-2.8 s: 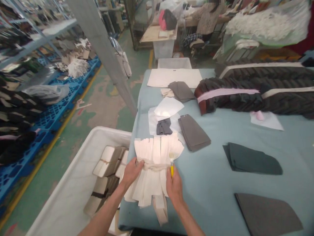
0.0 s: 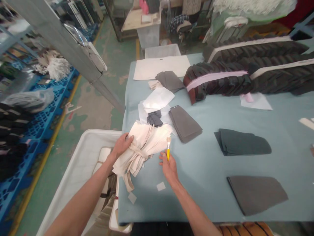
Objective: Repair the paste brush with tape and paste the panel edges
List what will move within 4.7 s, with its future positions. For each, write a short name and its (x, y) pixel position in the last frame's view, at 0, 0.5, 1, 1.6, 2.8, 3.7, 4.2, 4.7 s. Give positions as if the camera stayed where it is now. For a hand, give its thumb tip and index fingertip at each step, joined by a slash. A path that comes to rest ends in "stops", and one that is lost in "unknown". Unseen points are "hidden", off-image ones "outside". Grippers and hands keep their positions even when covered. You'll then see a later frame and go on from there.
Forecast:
yellow-handled paste brush: hidden (153, 142) (148, 136) (169, 129) (180, 131) outside outside outside
stack of grey-brown fabric panels: (185, 124) (185, 124) (185, 124) (184, 124) (167, 124) (170, 125) stops
left hand: (133, 137)/(130, 135) (133, 137)/(131, 136) (130, 134)/(129, 136) (127, 134)/(128, 135) (149, 157)/(149, 150) (170, 202)/(173, 188) (147, 235)/(150, 221) (143, 209)/(141, 199)

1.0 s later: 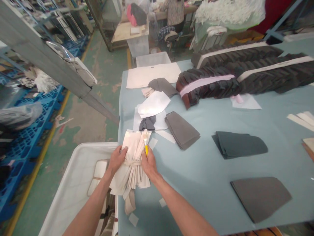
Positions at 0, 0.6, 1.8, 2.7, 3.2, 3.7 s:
yellow-handled paste brush: (146, 147) (167, 137) (179, 138) outside outside outside
stack of grey-brown fabric panels: (182, 130) (182, 131) (165, 132) (168, 133) stops
left hand: (127, 147)/(126, 148) (123, 148)/(125, 148) (149, 173)/(149, 165) (177, 220)/(178, 203) outside (147, 232)/(144, 220)
right hand: (144, 151)/(142, 146) (166, 141)/(167, 136) (179, 140)/(177, 137) outside outside outside

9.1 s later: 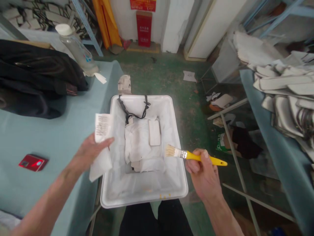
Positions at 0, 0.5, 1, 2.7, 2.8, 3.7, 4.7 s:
yellow-handled paste brush: (195, 157) outside outside outside outside (293, 181) (289, 186)
white panel stack with black markings: (102, 146) (248, 235) outside (248, 229) (245, 224) (230, 191) (232, 193)
left hand: (115, 138)/(107, 138) outside/(240, 199) outside/(279, 219) (265, 227)/(250, 204) unknown
right hand: (205, 150)/(193, 156) outside outside outside (312, 217)/(312, 231) (284, 177)/(276, 186) (282, 182)/(277, 192)

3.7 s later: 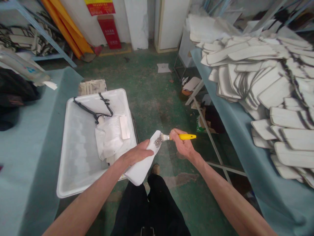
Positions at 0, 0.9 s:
yellow-handled paste brush: (179, 137) (182, 143)
left hand: (154, 154)/(155, 148) (159, 158)/(160, 151)
right hand: (169, 135)/(172, 145) (174, 140)/(177, 150)

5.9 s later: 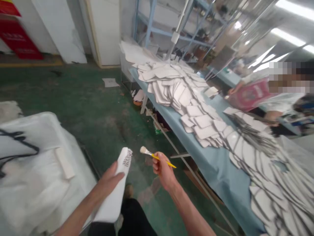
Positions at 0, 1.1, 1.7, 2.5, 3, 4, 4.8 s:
yellow-handled paste brush: (157, 157) (146, 174) (142, 181) (138, 184) (142, 179) (142, 178) (140, 189)
white panel stack with black markings: hidden (111, 203) (106, 208) (102, 209) (100, 209) (105, 205) (104, 208)
right hand: (159, 153)/(155, 158) (137, 180)/(131, 184) (136, 184)/(131, 189) (133, 191)/(124, 193) (132, 188)/(126, 192) (137, 182)/(133, 178) (135, 193)/(127, 194)

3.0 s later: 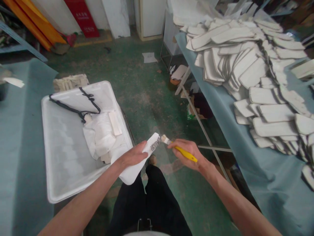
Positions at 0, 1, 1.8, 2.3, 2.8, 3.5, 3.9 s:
yellow-handled paste brush: (180, 149) (181, 148) (178, 157) (168, 170) (170, 159) (170, 165) (183, 156)
left hand: (149, 154)/(151, 149) (153, 151)/(154, 146) (152, 153)/(153, 147) (150, 154)/(151, 149) (149, 155)/(150, 150) (149, 152)/(149, 146) (147, 149)/(147, 142)
right hand: (169, 153)/(164, 155) (176, 150)/(171, 146) (173, 158)/(165, 156) (170, 165)/(165, 167) (170, 162)/(166, 165) (169, 167)/(165, 171) (179, 160)/(173, 163)

